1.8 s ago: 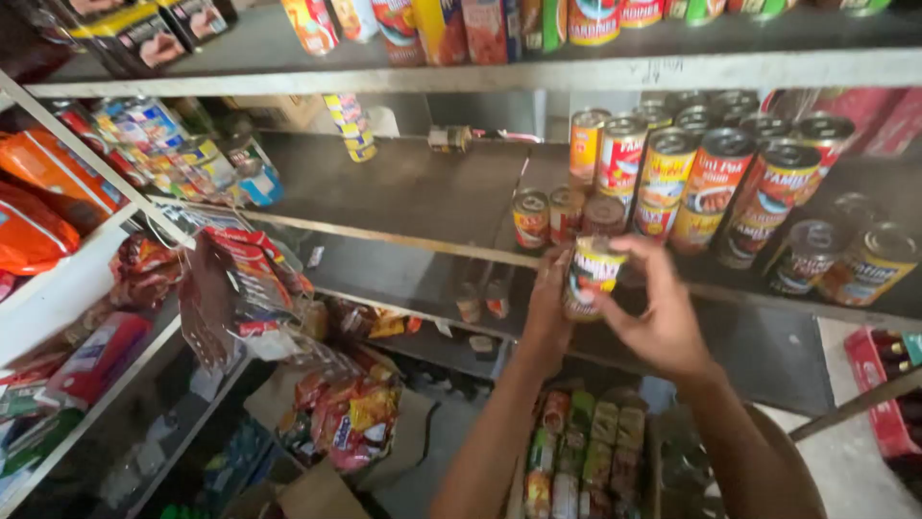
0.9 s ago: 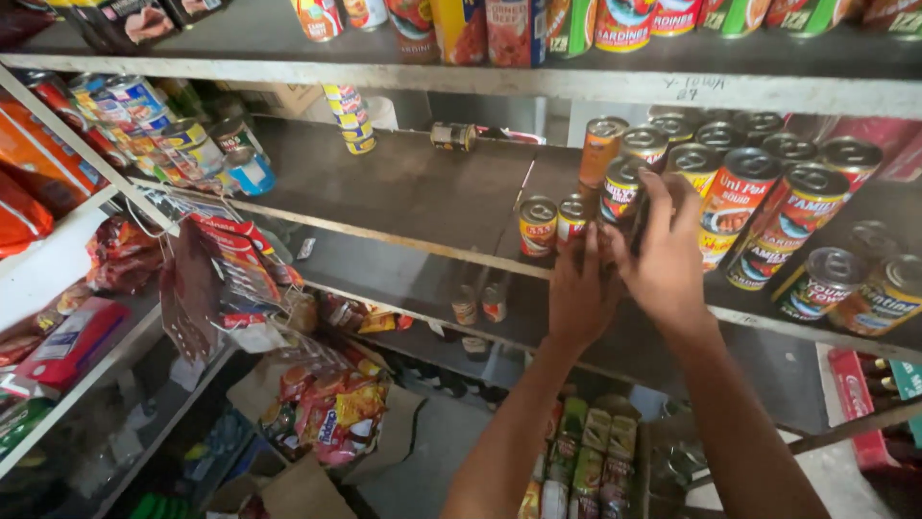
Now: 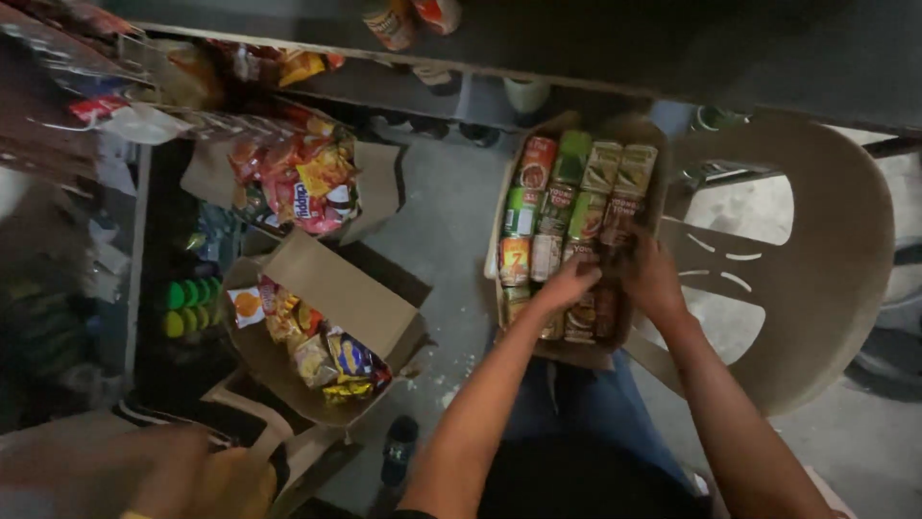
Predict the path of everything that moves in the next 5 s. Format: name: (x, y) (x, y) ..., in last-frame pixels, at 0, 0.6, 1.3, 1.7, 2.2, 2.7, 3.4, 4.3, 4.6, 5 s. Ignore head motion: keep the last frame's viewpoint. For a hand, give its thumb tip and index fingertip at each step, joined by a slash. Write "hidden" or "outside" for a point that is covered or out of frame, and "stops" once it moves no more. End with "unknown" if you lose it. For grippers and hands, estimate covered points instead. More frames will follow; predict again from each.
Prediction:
red and white can: (619, 223) (615, 224) outside hidden hidden hidden hidden hidden hidden hidden
left hand: (600, 272)/(597, 257) (578, 251)/(586, 247) (585, 21)/outside outside outside outside outside (550, 60)/outside (573, 270)/(592, 240) (553, 299)/(563, 279)
right hand: (625, 261)/(632, 225) (618, 233)/(619, 226) (575, 10)/outside outside outside outside (479, 10)/outside (588, 113)/(599, 38) (618, 262)/(623, 231) (581, 318)/(606, 282)

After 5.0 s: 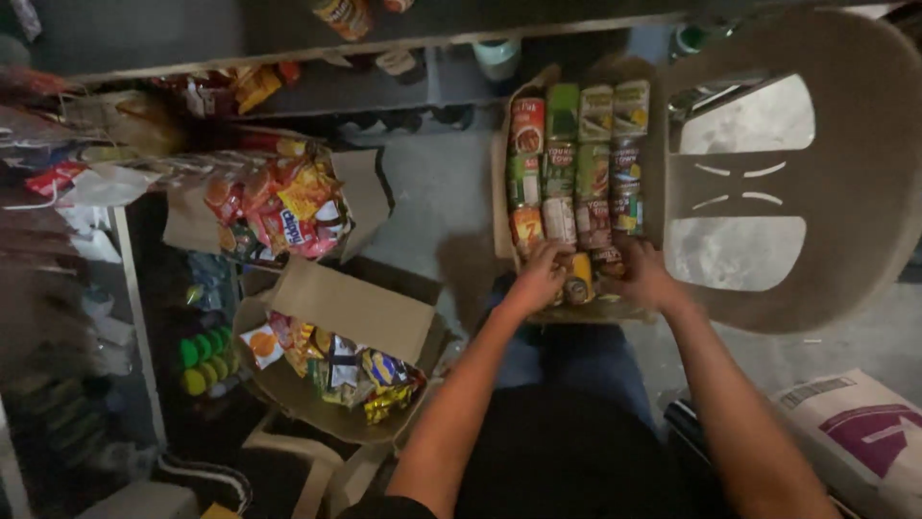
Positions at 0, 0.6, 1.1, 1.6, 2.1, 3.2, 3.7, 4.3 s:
black and yellow Family's sardine can: (611, 267) (614, 214) hidden hidden hidden hidden hidden hidden
left hand: (565, 271)/(570, 249) (611, 211)/(612, 199) unknown
right hand: (598, 283)/(615, 240) (607, 268)/(624, 171) (526, 23)/outside outside unknown

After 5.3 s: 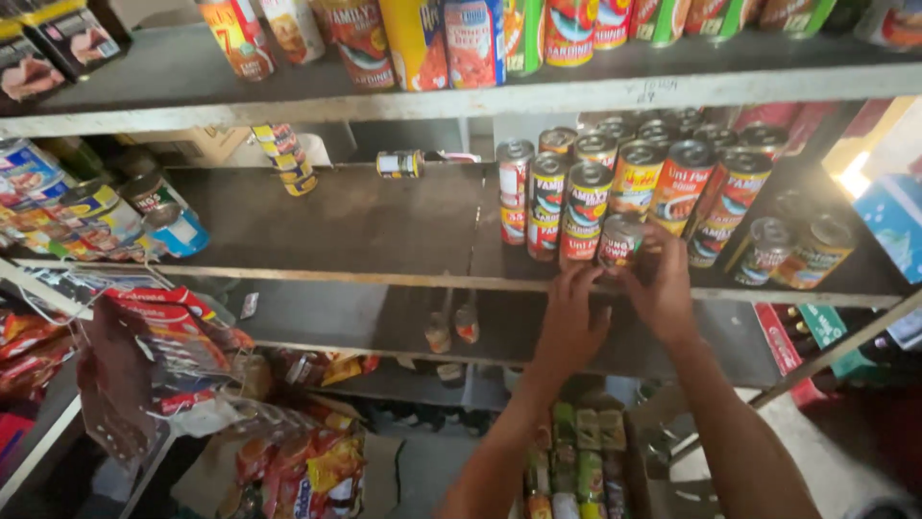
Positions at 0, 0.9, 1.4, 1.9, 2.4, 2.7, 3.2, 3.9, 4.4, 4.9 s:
bright green can: (595, 478) (595, 478) (595, 478) (605, 494) (680, 247) (633, 201) (635, 207) (639, 206) stops
left hand: (607, 312)/(596, 267) (616, 507)/(612, 466) outside outside (634, 318)/(629, 273) (643, 326)/(624, 262) (633, 331)/(621, 273) (621, 321)/(627, 278) (620, 327)/(628, 283) (618, 330)/(624, 278)
right hand: (620, 263)/(652, 222) (639, 450)/(637, 427) (616, 504)/(621, 490) (616, 501)/(603, 506) (662, 271)/(682, 228) (622, 230)/(667, 190) (622, 243)/(658, 212) (646, 244)/(650, 225) (631, 248)/(649, 214) (624, 244)/(652, 215)

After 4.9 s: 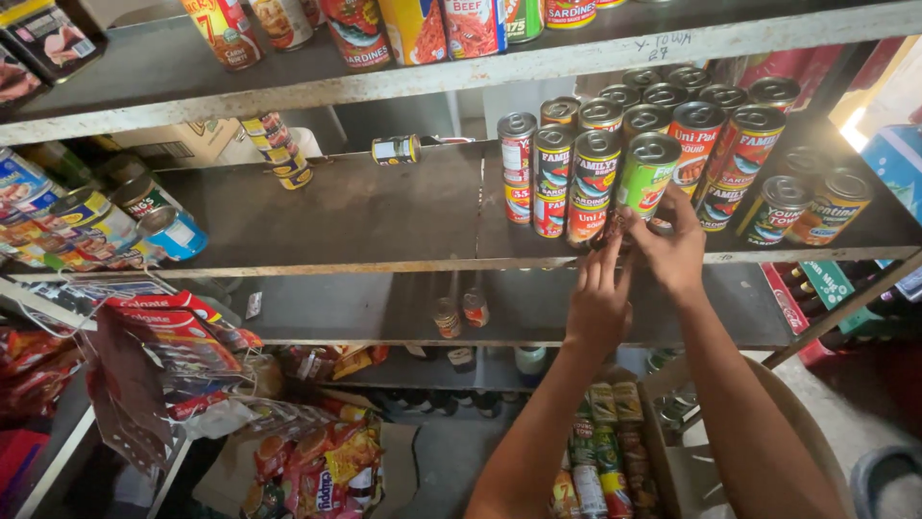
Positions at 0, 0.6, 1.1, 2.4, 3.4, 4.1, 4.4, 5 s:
dark red Young's Town can: (622, 223) (623, 226) (640, 236) stops
pale green and yellow can: hidden hidden hidden (594, 492) (675, 217) hidden hidden hidden
green Young's Town can: (579, 446) (579, 446) (579, 446) (579, 446) (579, 446) (579, 446) (579, 446) (606, 471)
left hand: (624, 299)/(628, 247) (623, 295)/(629, 250) (621, 313)/(619, 263) (582, 503)/(565, 480) (641, 306)/(653, 268) outside outside/(590, 505) (588, 502)/(576, 486)
right hand: (627, 213)/(654, 181) (632, 213)/(655, 182) (650, 254)/(682, 229) (608, 495)/(603, 508) (669, 245)/(710, 198) (631, 501)/(624, 481) (610, 517)/(621, 499) (610, 477)/(618, 474)

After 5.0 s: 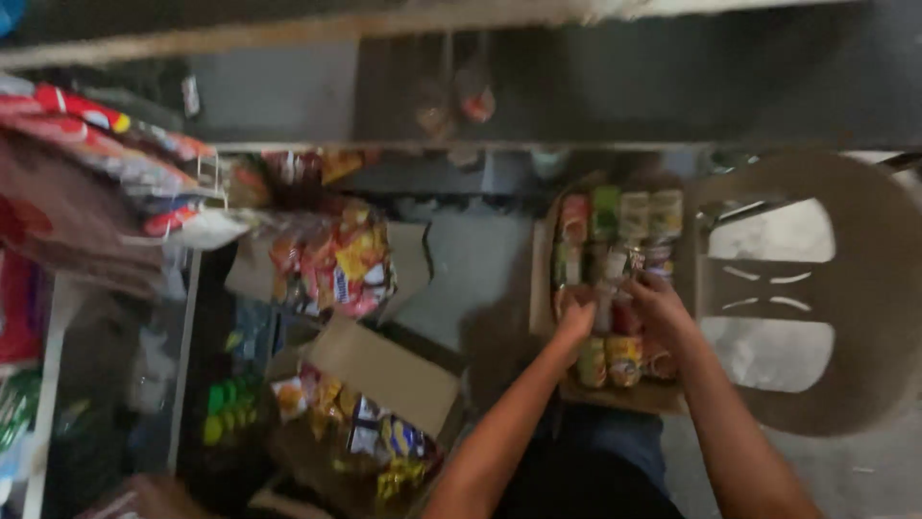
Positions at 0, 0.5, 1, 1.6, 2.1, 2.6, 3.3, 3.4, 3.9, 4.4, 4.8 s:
green Young's Town can: (619, 270) outside outside outside outside stops
orange Lucky 7 can: hidden hidden hidden hidden hidden (568, 315) (569, 321) (583, 305) outside outside outside
left hand: (595, 294)/(584, 280) (875, 54)/outside (783, 71)/outside (767, 84)/outside (772, 93)/outside (574, 320)/(564, 295) (552, 328)/(541, 304) (563, 311)/(565, 293) (884, 73)/outside (786, 88)/outside (755, 131)/(811, 36)
right hand: (623, 275)/(631, 270) outside outside outside outside (637, 266)/(634, 246) (566, 322)/(573, 307) (585, 310)/(597, 287) outside outside (882, 78)/outside

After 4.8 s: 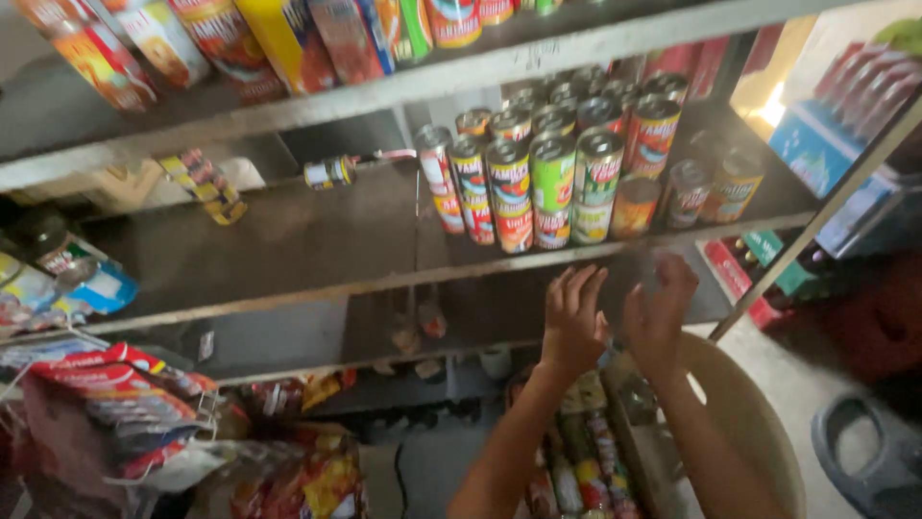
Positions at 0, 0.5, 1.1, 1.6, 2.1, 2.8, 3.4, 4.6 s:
bright green can: (515, 439) (515, 439) (529, 435) (615, 390) (757, 154) (696, 154) (680, 155) (621, 170)
left hand: (601, 317)/(598, 271) (547, 504)/(527, 459) (542, 494)/(534, 473) (607, 440)/(606, 423) (696, 294)/(700, 240) (661, 293)/(665, 251) stops
right hand: (638, 286)/(666, 253) (580, 502)/(571, 488) (526, 461)/(543, 436) (620, 413)/(608, 397) (717, 178)/(792, 109) (680, 195)/(711, 129) (676, 186)/(698, 123) (694, 257)/(688, 216)

